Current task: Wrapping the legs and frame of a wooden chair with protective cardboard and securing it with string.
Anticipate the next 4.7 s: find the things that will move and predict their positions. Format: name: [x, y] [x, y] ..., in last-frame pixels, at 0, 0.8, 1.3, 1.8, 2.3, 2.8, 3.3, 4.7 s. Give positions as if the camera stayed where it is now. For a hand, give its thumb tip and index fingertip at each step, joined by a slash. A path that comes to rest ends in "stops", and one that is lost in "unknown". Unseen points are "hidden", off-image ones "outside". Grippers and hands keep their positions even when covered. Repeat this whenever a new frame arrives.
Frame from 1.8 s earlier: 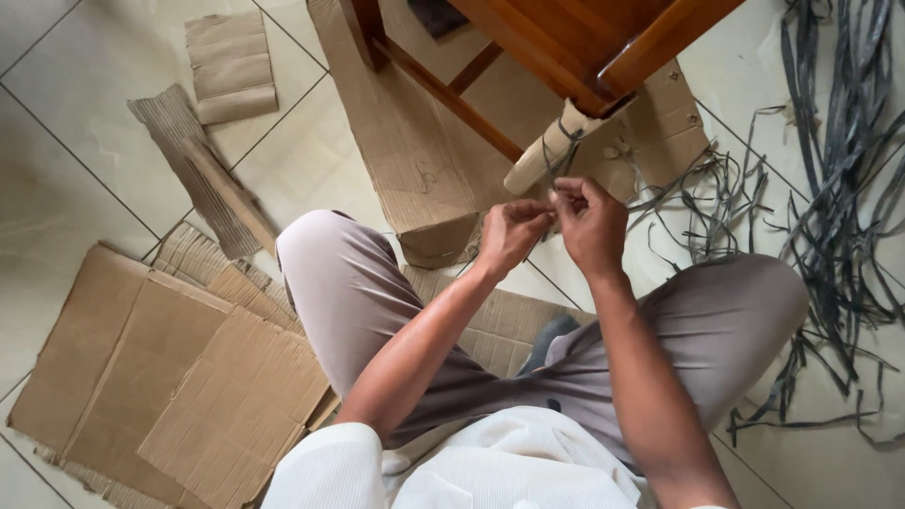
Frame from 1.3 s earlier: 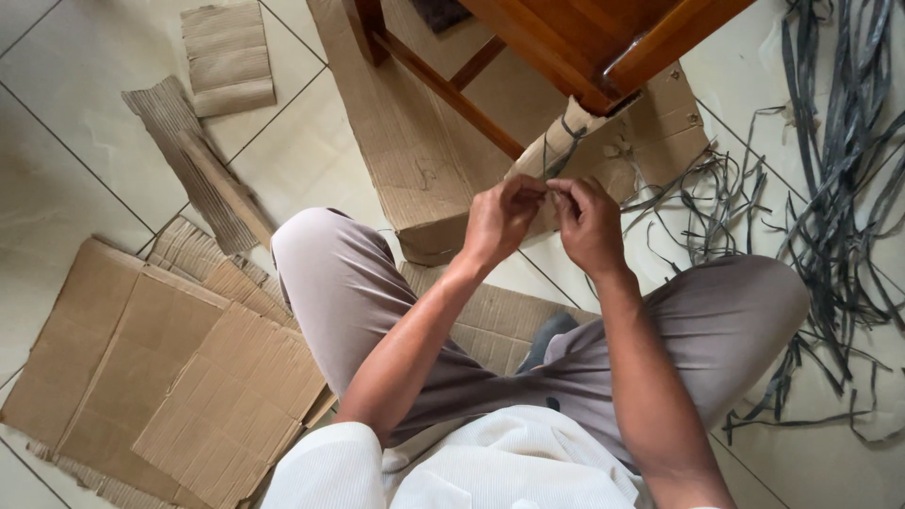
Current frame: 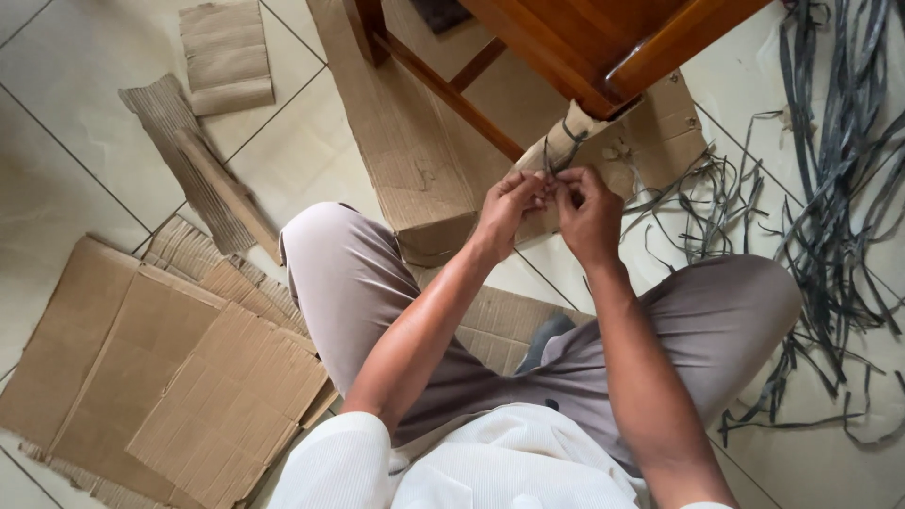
left hand: [537, 175]/[544, 180] [524, 178]/[524, 174] [510, 164]/[509, 159] [505, 156]/[505, 151] [505, 156]/[504, 153] [511, 184]/[524, 176] [530, 188]/[533, 176] [532, 164]/[528, 159]
right hand: [560, 183]/[562, 176] [579, 176]/[582, 171] [596, 167]/[598, 163] [596, 180]/[596, 172] [577, 167]/[578, 170] [568, 174]/[562, 173] [548, 186]/[545, 171] [544, 181]/[539, 171]

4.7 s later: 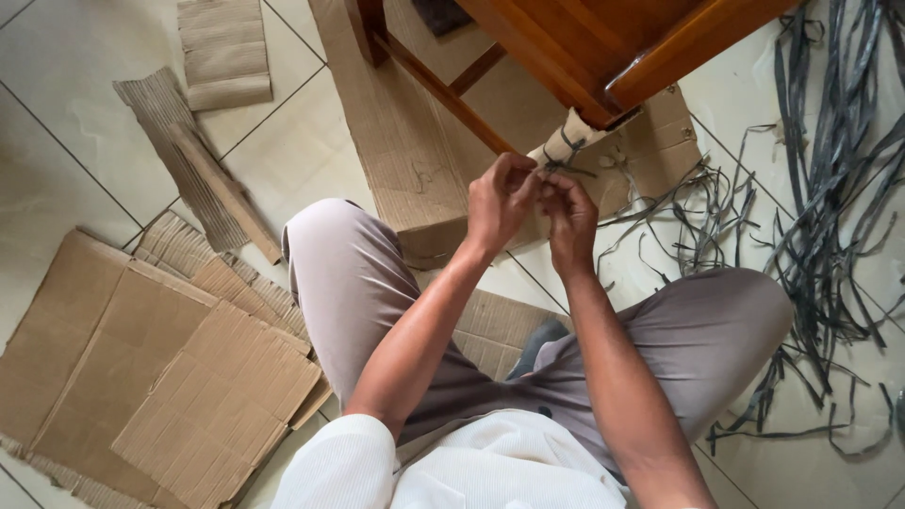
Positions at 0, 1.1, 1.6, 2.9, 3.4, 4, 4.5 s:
dark plastic string: hidden hidden hidden hidden [666, 267] [521, 258] [535, 245]
left hand: [538, 171]/[534, 165] [544, 163]/[548, 153] [530, 163]/[538, 161] [531, 276]/[526, 270] [529, 273]/[524, 268] [527, 232]/[531, 242] [529, 251]/[530, 254]
right hand: [548, 188]/[543, 178] [537, 195]/[533, 194] [533, 203]/[532, 203] [596, 254]/[605, 248] [651, 265]/[655, 261] [524, 272]/[518, 272] [552, 225]/[541, 227]

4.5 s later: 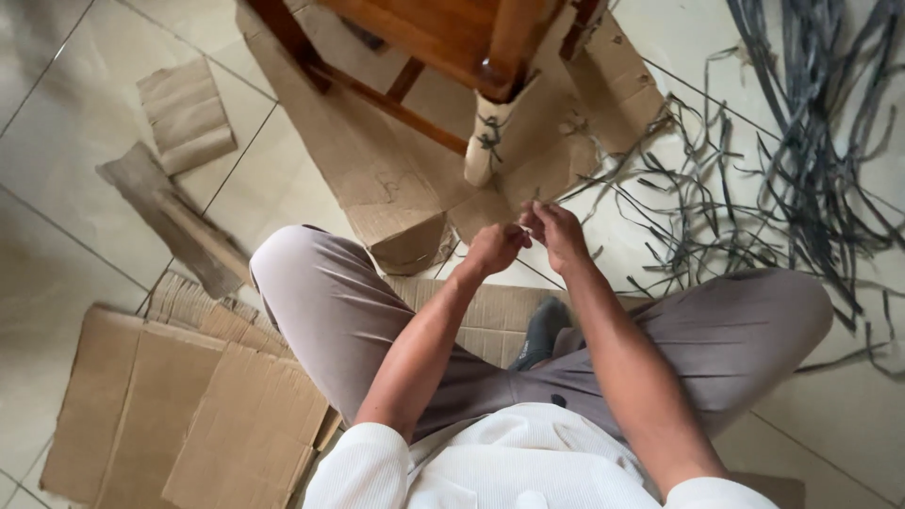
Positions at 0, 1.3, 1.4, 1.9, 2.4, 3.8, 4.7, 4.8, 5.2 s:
dark plastic string: [526, 226] [507, 151] [506, 153] [510, 169] [514, 180] [504, 177] stops
left hand: [521, 233]/[524, 236] [473, 157]/[473, 155] [478, 161]/[478, 162] [500, 184]/[498, 183] [511, 184]/[515, 187] [500, 200]/[502, 192] [494, 184]/[491, 182] [492, 178]/[493, 179] [501, 174]/[508, 180]
right hand: [538, 203]/[529, 206] [547, 137]/[551, 136] [547, 143]/[552, 142] [541, 185]/[545, 191] [523, 201]/[527, 209] [507, 181]/[512, 180] [509, 191]/[504, 183] [510, 189]/[508, 183] [511, 188]/[512, 184]

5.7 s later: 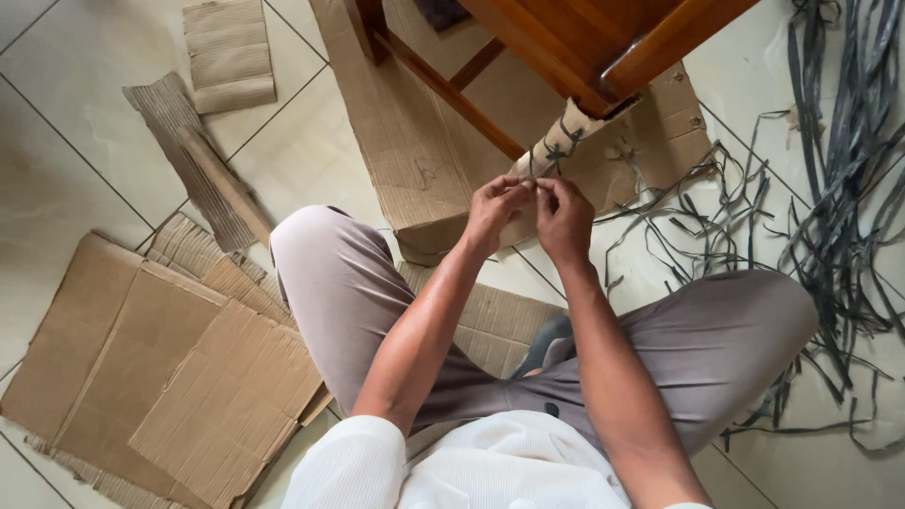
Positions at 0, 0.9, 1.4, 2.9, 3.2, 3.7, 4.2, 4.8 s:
left hand: [525, 186]/[528, 183] [507, 176]/[505, 175] [498, 167]/[494, 169] [524, 172]/[520, 170] [524, 170]/[520, 171] [525, 171]/[519, 171] [522, 168]/[523, 174] [526, 175]/[525, 175]
right hand: [540, 188]/[540, 183] [566, 184]/[569, 180] [564, 182]/[569, 179] [531, 188]/[531, 182] [532, 186]/[529, 182] [529, 188]/[523, 187] [533, 185]/[535, 180] [538, 186]/[531, 181]

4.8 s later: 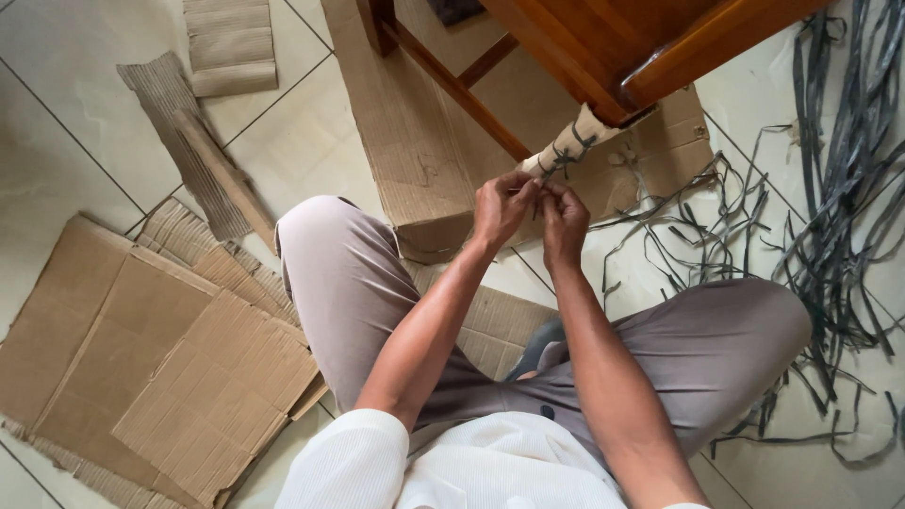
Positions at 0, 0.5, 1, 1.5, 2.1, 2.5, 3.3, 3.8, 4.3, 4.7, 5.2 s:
right hand: [546, 191]/[539, 186] [542, 191]/[535, 187] [538, 192]/[535, 188] [532, 195]/[535, 201] [527, 202]/[526, 208] [529, 205]/[527, 205] [557, 187]/[547, 183] [555, 184]/[551, 184] [548, 191]/[544, 189] [539, 202]/[530, 196] [521, 210]/[515, 204]

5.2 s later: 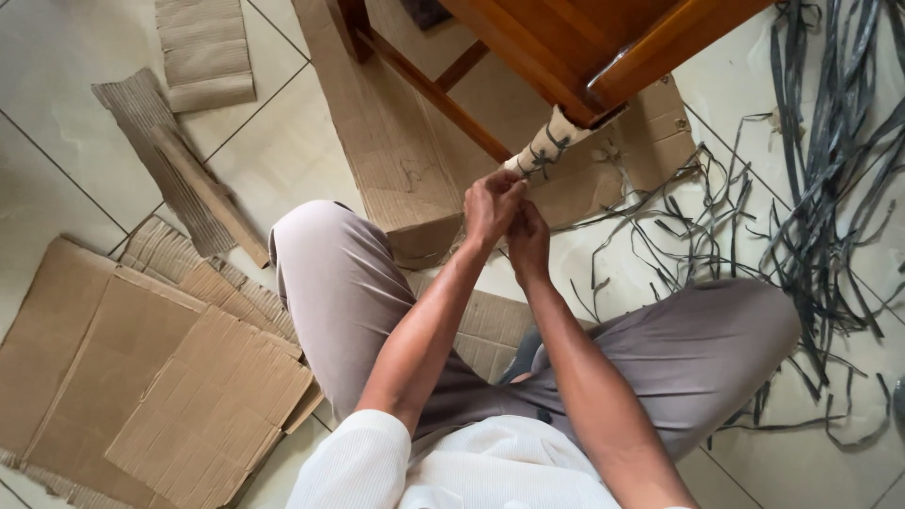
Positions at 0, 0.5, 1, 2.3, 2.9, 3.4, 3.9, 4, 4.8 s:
dark plastic string: hidden hidden hidden hidden [673, 274] [622, 242] [543, 256] [534, 249] [532, 163]
left hand: [522, 182]/[517, 179] [527, 181]/[516, 179] [520, 199]/[509, 200] [543, 267]/[538, 262] [541, 263]/[537, 258] [551, 245]/[548, 245] [533, 224]/[533, 229] [531, 222]/[530, 225] [463, 168]/[462, 170]
right hand: [513, 210]/[507, 204] [515, 223]/[511, 219] [544, 257]/[542, 255] [653, 256]/[659, 248] [656, 270]/[656, 278] [623, 237]/[625, 233] [538, 248]/[536, 240] [534, 252]/[530, 250] [589, 179]/[586, 180]

